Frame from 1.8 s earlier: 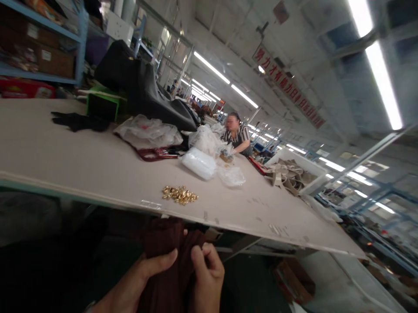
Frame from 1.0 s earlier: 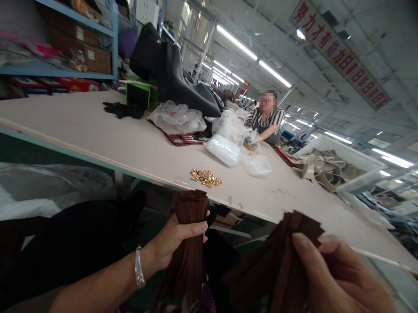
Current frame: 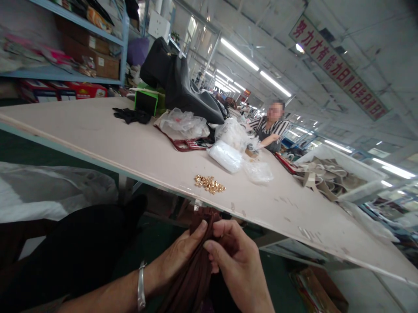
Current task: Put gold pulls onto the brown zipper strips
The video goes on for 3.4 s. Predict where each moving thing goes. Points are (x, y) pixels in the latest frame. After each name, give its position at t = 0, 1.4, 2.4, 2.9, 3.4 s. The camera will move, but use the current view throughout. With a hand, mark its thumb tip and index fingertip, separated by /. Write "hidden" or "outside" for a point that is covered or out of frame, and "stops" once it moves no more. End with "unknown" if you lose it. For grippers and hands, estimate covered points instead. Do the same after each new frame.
large bundle of brown zipper strips: (198, 243) (198, 259) (193, 278) (191, 231) (268, 186)
right hand: (208, 241)/(211, 233) (213, 236)/(213, 220) (211, 270)/(209, 234) unknown

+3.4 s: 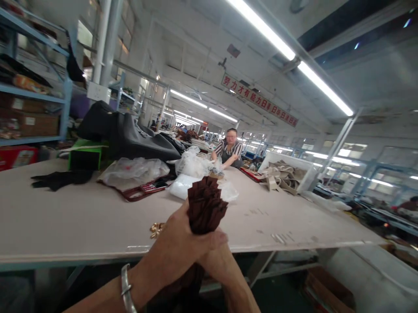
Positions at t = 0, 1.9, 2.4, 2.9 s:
large bundle of brown zipper strips: (205, 217) (101, 292) (110, 305) outside
left hand: (222, 233)/(215, 210) (123, 277)/(130, 268) unknown

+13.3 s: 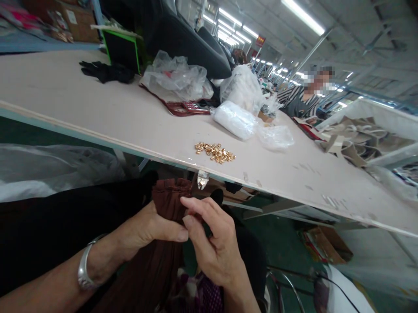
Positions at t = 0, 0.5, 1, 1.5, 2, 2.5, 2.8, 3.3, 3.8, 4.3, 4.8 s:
large bundle of brown zipper strips: (168, 217) (169, 212) (160, 208) (161, 203) (166, 202) (171, 202) (176, 200) (176, 190) (178, 189) (179, 189) (179, 185)
single brown zipper strip: hidden hidden (188, 207) (187, 210) (191, 211) (195, 207) (198, 205) (197, 200) (198, 198) (200, 195) (199, 191)
left hand: (188, 234)/(195, 213) (196, 223)/(199, 206) (188, 206)/(186, 197) (189, 199)/(183, 197) (191, 195)/(184, 192) (198, 194)/(190, 190) (201, 192)/(193, 188) (201, 187)/(195, 192) (204, 187)/(201, 192) (205, 185)/(202, 190) (206, 181)/(201, 189)
right hand: (191, 221)/(179, 203) (176, 221)/(190, 208) (190, 203)/(193, 210) (189, 203)/(188, 200) (199, 207)/(193, 204) (196, 201)/(197, 196) (198, 200)/(198, 202) (207, 190)/(210, 201) (204, 189)/(207, 200) (204, 185)/(206, 198) (206, 181)/(205, 194)

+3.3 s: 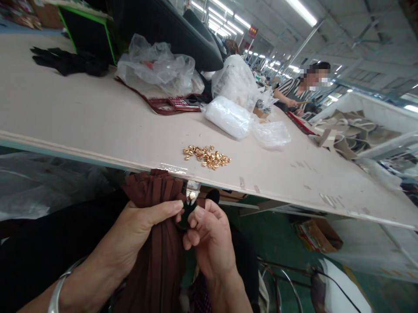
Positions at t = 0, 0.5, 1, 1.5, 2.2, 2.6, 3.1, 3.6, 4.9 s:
large bundle of brown zipper strips: (157, 214) (161, 210) (162, 209) (161, 205) (161, 208) (163, 212) (164, 214) (168, 207) (154, 219)
single brown zipper strip: (185, 223) (187, 219) (190, 213) (188, 210) (190, 209) (191, 205) (195, 182) (197, 187) (216, 161)
left hand: (189, 206)/(182, 212) (193, 205)/(191, 210) (195, 200)/(191, 206) (196, 197)/(190, 207) (192, 197)/(186, 197) (188, 202)/(186, 193) (190, 201)/(190, 187) (195, 193)/(191, 181) (182, 213)/(180, 217)
right hand: (198, 207)/(202, 219) (194, 205)/(199, 218) (194, 201)/(197, 215) (195, 197)/(196, 211) (197, 193)/(197, 208) (196, 183)/(196, 195) (201, 162)/(201, 156) (196, 178)/(193, 185) (206, 162)/(211, 171)

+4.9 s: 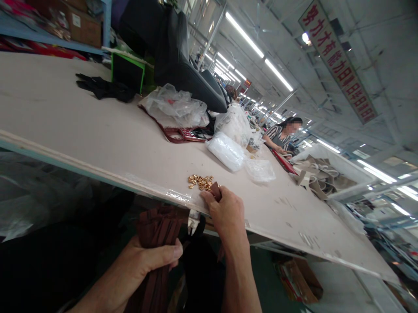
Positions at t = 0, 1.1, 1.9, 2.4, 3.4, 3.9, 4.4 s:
large bundle of brown zipper strips: (158, 249) (169, 251) (164, 254) (152, 254) (159, 255) (161, 240) hidden
single brown zipper strip: (216, 193) (208, 259) (197, 261) (216, 258) (206, 268) (214, 244) (215, 240)
single brown zipper strip: hidden hidden hidden (182, 257) (184, 253) (186, 252) (189, 247)
left hand: (186, 243)/(182, 248) (191, 242)/(189, 242) (194, 265)/(192, 239) (183, 244)/(179, 235) (186, 249)/(179, 234) (188, 235)/(178, 232) unknown
right hand: (207, 192)/(211, 201) (195, 243)/(188, 233) (166, 258)/(181, 239) (189, 249)/(190, 242) (183, 256)/(184, 258) (198, 236)/(199, 249) (197, 234)/(197, 247)

